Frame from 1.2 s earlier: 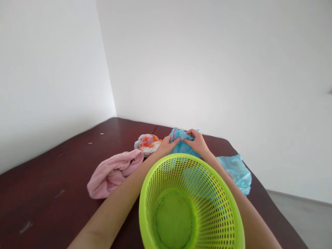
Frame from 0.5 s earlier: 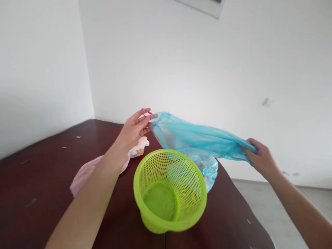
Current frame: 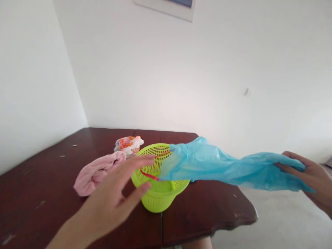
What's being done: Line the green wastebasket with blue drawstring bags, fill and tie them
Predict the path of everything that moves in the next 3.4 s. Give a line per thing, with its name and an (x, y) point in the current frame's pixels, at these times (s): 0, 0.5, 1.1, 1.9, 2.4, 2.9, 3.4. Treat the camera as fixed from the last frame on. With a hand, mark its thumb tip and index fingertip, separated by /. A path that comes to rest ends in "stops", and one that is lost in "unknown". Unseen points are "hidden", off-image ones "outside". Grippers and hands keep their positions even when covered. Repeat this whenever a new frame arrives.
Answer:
blue drawstring plastic bag: (228, 169) (228, 203) (218, 195) (212, 199) (213, 193) (212, 192) (208, 192)
left hand: (157, 200)/(165, 179) (196, 220)/(203, 211) (222, 216)/(211, 192) (208, 199)/(201, 181) (206, 195)/(199, 178) (203, 206)/(194, 185) (202, 225)/(195, 197)
right hand: (272, 161)/(277, 165) (267, 201)/(256, 190) (217, 208)/(215, 191) (209, 187)/(211, 177) (219, 182)/(220, 174) (218, 182)/(219, 173) (212, 174)/(213, 168)

